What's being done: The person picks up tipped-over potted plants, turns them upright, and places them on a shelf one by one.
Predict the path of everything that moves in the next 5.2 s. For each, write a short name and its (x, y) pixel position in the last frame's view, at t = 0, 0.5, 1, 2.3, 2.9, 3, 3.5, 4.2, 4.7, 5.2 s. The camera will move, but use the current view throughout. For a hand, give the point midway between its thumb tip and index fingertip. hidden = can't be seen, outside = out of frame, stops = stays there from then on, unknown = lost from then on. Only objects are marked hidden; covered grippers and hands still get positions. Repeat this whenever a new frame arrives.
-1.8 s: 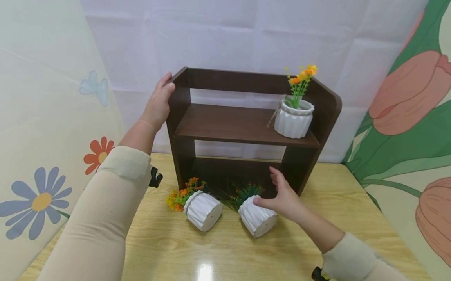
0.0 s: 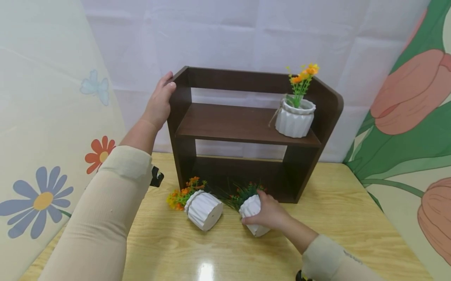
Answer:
white pot with grass and small red flowers: (254, 213) (254, 213) (254, 213) (255, 212) (257, 212) (258, 213) (261, 214) (265, 217) stops
right hand: (243, 206) (244, 207) (245, 208) (247, 206) (251, 207) (251, 208) (256, 211) (260, 214) (259, 217) (256, 217)

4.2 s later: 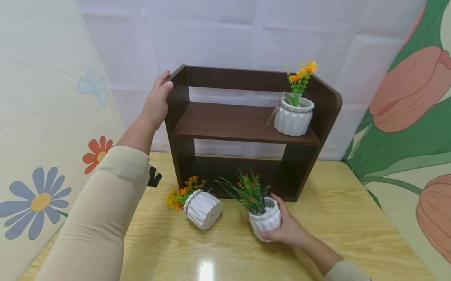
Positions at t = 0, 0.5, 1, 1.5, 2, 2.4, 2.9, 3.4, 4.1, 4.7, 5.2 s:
white pot with grass and small red flowers: (264, 215) (264, 217) (262, 217) (262, 216) (262, 217) (262, 217) (263, 219) (263, 219) (259, 213) (260, 199) (261, 187)
right hand: (259, 213) (258, 216) (255, 216) (255, 216) (254, 216) (255, 217) (255, 218) (255, 219) (252, 212) (254, 198) (255, 185)

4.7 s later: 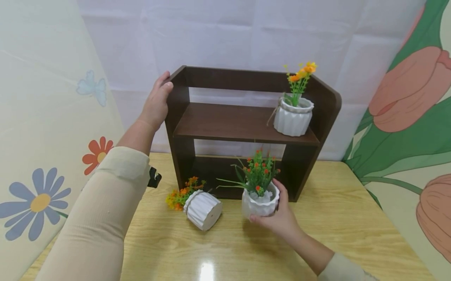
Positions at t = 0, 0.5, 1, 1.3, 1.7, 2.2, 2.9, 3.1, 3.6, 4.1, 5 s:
white pot with grass and small red flowers: (260, 199) (261, 187) (260, 174) (259, 163) (258, 145) (253, 128) (247, 114) (247, 112) stops
right hand: (254, 198) (255, 186) (254, 173) (254, 162) (253, 143) (248, 125) (242, 111) (241, 108) stops

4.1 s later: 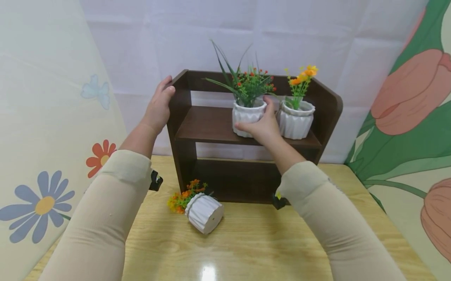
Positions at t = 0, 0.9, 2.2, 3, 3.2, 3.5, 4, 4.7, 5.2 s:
right hand: (242, 110) (243, 110) (250, 117) (248, 137) (245, 144) (237, 154) (221, 171) (204, 191) (197, 198)

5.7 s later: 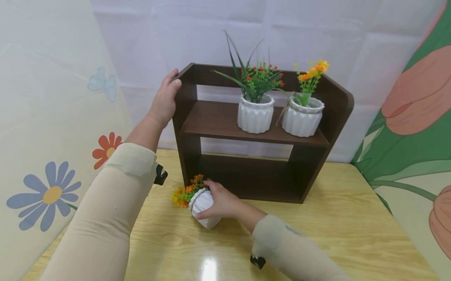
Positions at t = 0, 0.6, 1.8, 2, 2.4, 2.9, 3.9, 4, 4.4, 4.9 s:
white pot with yellow and orange flowers: (205, 206) (205, 206) (213, 206) (215, 208) (220, 210) (226, 211) (231, 216) stops
right hand: (192, 197) (191, 201) (208, 203) (211, 205) (216, 207) (223, 210) (226, 216) stops

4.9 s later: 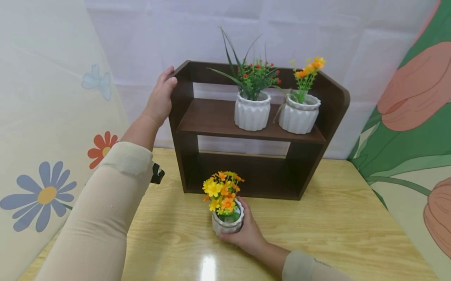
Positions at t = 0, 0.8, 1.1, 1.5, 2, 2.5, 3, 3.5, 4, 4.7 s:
white pot with yellow and orange flowers: (227, 215) (224, 207) (223, 199) (221, 187) (214, 165) (208, 136) (204, 118) (204, 106) stops
right hand: (221, 215) (217, 209) (216, 201) (214, 188) (206, 166) (200, 135) (196, 115) (196, 103) (194, 102) (197, 98)

